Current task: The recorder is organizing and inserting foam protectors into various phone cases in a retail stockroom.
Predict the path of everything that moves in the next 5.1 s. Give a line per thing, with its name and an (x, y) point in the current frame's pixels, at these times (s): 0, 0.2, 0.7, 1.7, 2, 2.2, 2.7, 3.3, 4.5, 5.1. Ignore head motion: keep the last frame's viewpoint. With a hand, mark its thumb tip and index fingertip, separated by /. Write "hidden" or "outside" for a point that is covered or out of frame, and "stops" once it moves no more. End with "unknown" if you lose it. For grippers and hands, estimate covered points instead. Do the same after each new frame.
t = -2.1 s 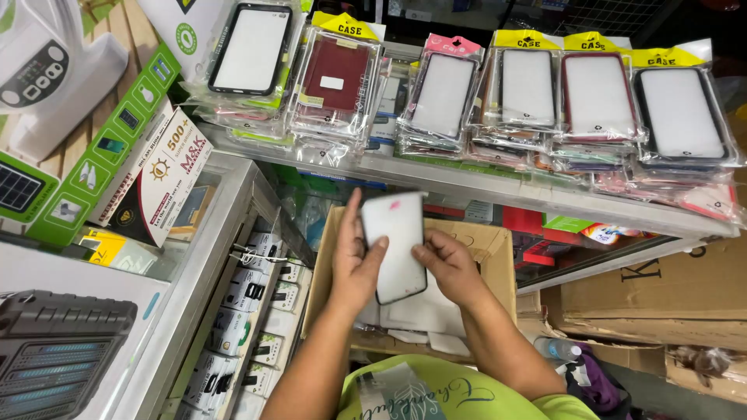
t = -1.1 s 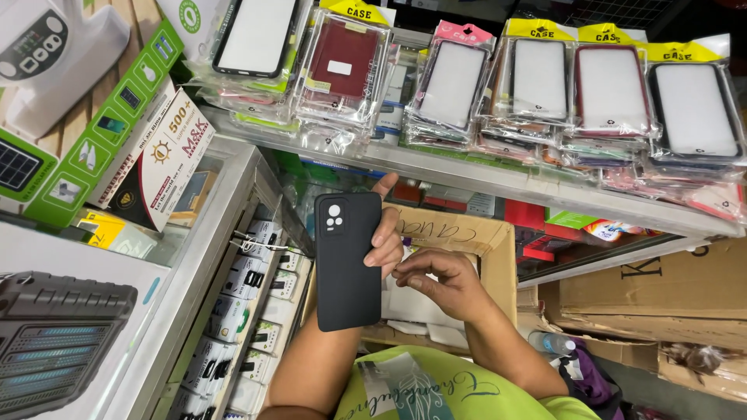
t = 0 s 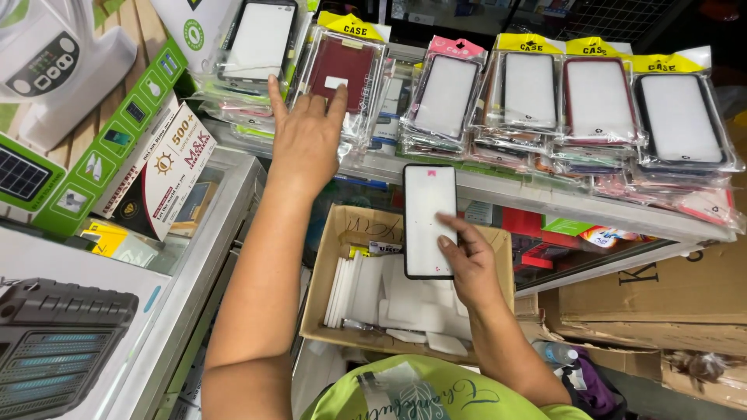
black phone case with foam insert: (430, 222) (423, 224) (410, 196) (409, 203) (410, 203) (413, 212) (432, 237) (431, 251) (436, 251) (437, 231)
clear CASE bag with yellow header: (341, 75) (341, 77) (403, 138) (386, 143) (377, 128) (386, 120) (346, 106) (333, 122) (370, 114) (409, 134)
left hand: (317, 136)/(339, 87) (329, 138)/(344, 125) (413, 246)/(418, 233) (392, 240)/(391, 219) (393, 226)/(387, 219) (384, 219)/(378, 215) (383, 210)/(377, 209) (381, 234)/(374, 183) (378, 240)/(393, 191) (389, 191)/(390, 180)
right hand: (440, 241)/(440, 217) (442, 235)/(430, 227) (424, 211)/(420, 201) (434, 217)/(422, 205) (434, 213)/(419, 209) (427, 226)/(420, 216) (437, 262)/(441, 248) (444, 271)/(452, 246) (452, 263)/(458, 228) (450, 244)/(462, 214)

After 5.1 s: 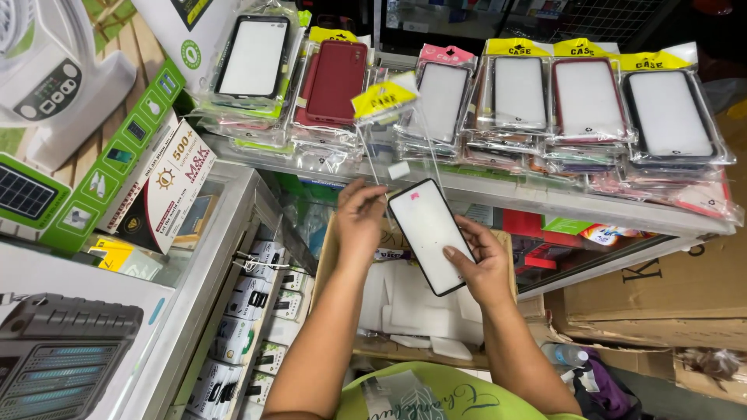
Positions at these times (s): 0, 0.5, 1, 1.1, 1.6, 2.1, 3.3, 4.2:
black phone case with foam insert: (432, 237) (486, 219) (423, 217) (418, 218) (428, 209) (424, 230) (478, 233) (447, 269)
clear CASE bag with yellow header: (399, 142) (402, 186) (391, 169) (359, 158) (353, 147) (395, 145) (350, 150) (360, 152)
left hand: (383, 199)/(384, 188) (401, 217)/(399, 186) (392, 235)/(388, 210) (393, 243)/(374, 205) (390, 240)/(387, 228) (392, 239)/(387, 237) (384, 220)/(388, 217) (394, 222)/(396, 215)
right hand: (446, 250)/(457, 219) (490, 239)/(496, 224) (433, 233)/(434, 218) (429, 235)/(430, 218) (434, 226)/(438, 224) (432, 245)/(437, 243) (473, 263)/(499, 250) (465, 282)/(463, 245)

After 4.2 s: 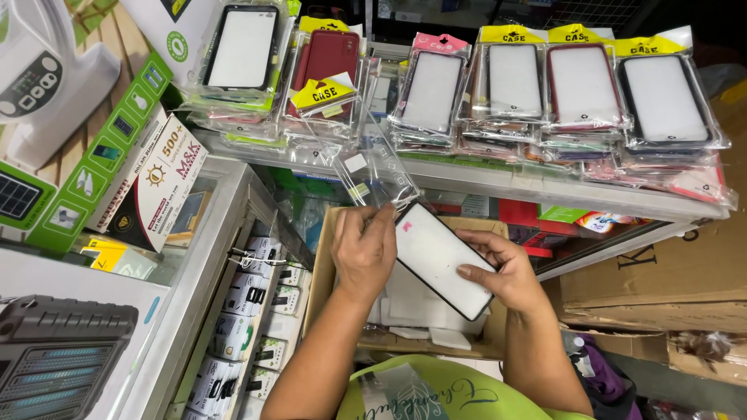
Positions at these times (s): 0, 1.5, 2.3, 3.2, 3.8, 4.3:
black phone case with foam insert: (444, 260) (427, 240) (427, 234) (408, 221) (409, 181) (388, 183)
clear CASE bag with yellow header: (354, 142) (349, 125) (359, 135) (382, 144) (400, 162) (383, 172)
left hand: (390, 213)/(391, 206) (394, 236)/(405, 224) (403, 241)/(411, 233) (386, 237)/(393, 228) (410, 268)/(423, 255) (404, 253)/(392, 216)
right hand: (462, 273)/(460, 236) (438, 264)/(445, 210) (445, 254)/(458, 205) (439, 296)/(448, 218) (441, 246)/(454, 217) (438, 238)/(443, 216)

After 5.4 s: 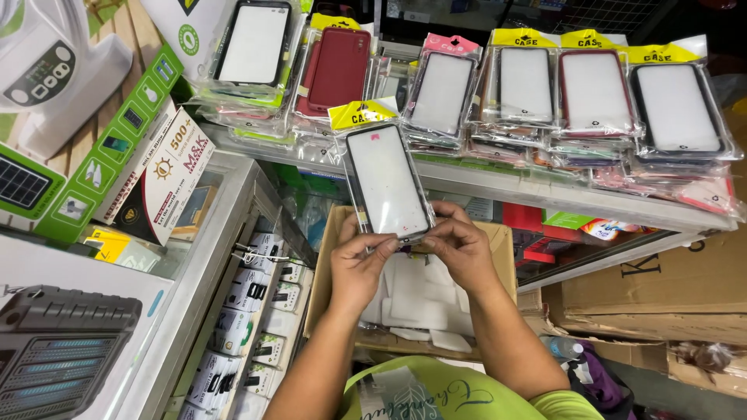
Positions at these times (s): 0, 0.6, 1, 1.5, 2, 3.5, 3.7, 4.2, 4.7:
black phone case with foam insert: (388, 183) (411, 177) (443, 72) (451, 85) stops
clear CASE bag with yellow header: (384, 173) (409, 163) (444, 65) (452, 78) (449, 84) stops
maroon phone case: (340, 69) (340, 69) (340, 69) (340, 69) (340, 69) (364, 226) (353, 210) (359, 199) (400, 224)
white foam sheet: hidden hidden hidden hidden hidden hidden hidden (429, 237) (400, 221)
left hand: (397, 244)/(396, 237) (392, 232)/(384, 201) (416, 104)/(416, 72) (434, 112)/(418, 86) (424, 86)/(409, 58) (357, 252)/(330, 209) (349, 236)/(318, 196) (347, 226)/(328, 191) (389, 245)/(371, 216)
right hand: (425, 242)/(429, 240) (437, 225)/(455, 216) (481, 223)/(476, 219) (473, 230)/(468, 230) (472, 234)/(467, 233) (394, 269)/(415, 255) (388, 278)/(408, 267) (435, 227)/(435, 214) (412, 215)/(426, 203)

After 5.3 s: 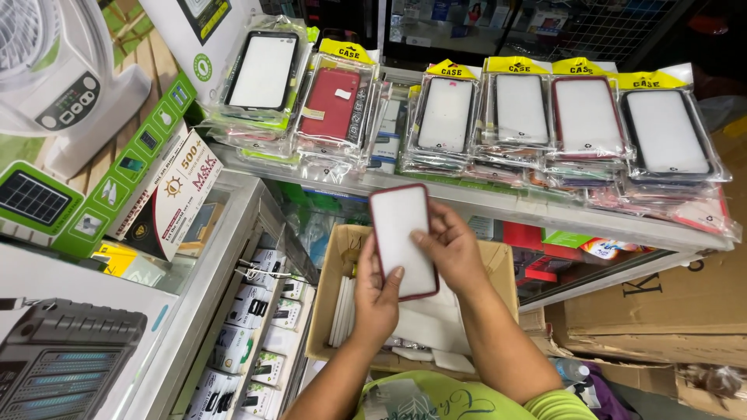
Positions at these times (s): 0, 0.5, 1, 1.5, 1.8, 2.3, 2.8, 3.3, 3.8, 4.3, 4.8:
maroon phone case: (404, 241) (425, 230) (441, 237) (409, 214) (403, 225) (406, 223) (464, 219) (426, 257) (423, 256) (426, 243) (419, 235)
white foam sheet: (404, 241) (425, 229) (441, 235) (409, 210) (403, 223) (406, 223) (464, 218) (426, 257) (423, 256) (426, 243) (420, 235)
clear CASE bag with yellow header: (334, 99) (334, 99) (341, 97) (398, 155) (385, 156) (363, 162) (345, 130) (358, 110) (355, 116) (353, 141) (387, 155)
left hand: (404, 269)/(380, 231) (407, 255)/(388, 218) (334, 143)/(333, 137) (411, 253)/(420, 237) (389, 256)/(386, 231) (391, 259)/(373, 223) (372, 218)/(366, 202) (387, 212)/(381, 195) (371, 244)/(388, 213) (371, 253)/(381, 197) (385, 274)/(411, 228)
right hand: (417, 230)/(420, 206) (430, 253)/(427, 236) (452, 254)/(467, 218) (428, 236)/(422, 218) (421, 249)/(418, 219) (432, 230)/(417, 227) (460, 244)/(464, 230) (437, 277)/(438, 263) (442, 270)/(450, 226) (445, 254)/(458, 233) (458, 248)/(467, 216)

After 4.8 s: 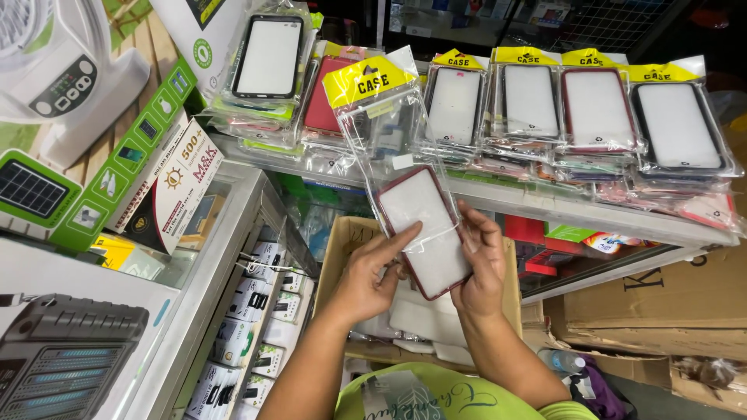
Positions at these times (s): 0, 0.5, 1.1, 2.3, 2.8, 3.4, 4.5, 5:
maroon phone case: (425, 232) (412, 224) (403, 202) (395, 173) (398, 186) (406, 192) (461, 90) (461, 90)
white foam sheet: (425, 232) (412, 224) (403, 202) (395, 173) (398, 186) (406, 192) (462, 87) (462, 87)
clear CASE bag with yellow header: (393, 149) (395, 145) (391, 164) (390, 155) (396, 177) (403, 179) (461, 86) (461, 86)
left hand: (389, 272)/(418, 225) (384, 275)/(406, 224) (382, 287)/(418, 241) (377, 272)/(394, 240) (391, 249)/(389, 246) (407, 254)/(390, 220) (492, 127)/(483, 105) (475, 146)/(473, 108)
right hand: (465, 246)/(474, 213) (429, 296)/(446, 220) (425, 270)/(434, 236) (437, 277)/(427, 236) (431, 245)/(426, 237) (432, 241)/(450, 230) (483, 256)/(474, 253) (485, 251)/(479, 249)

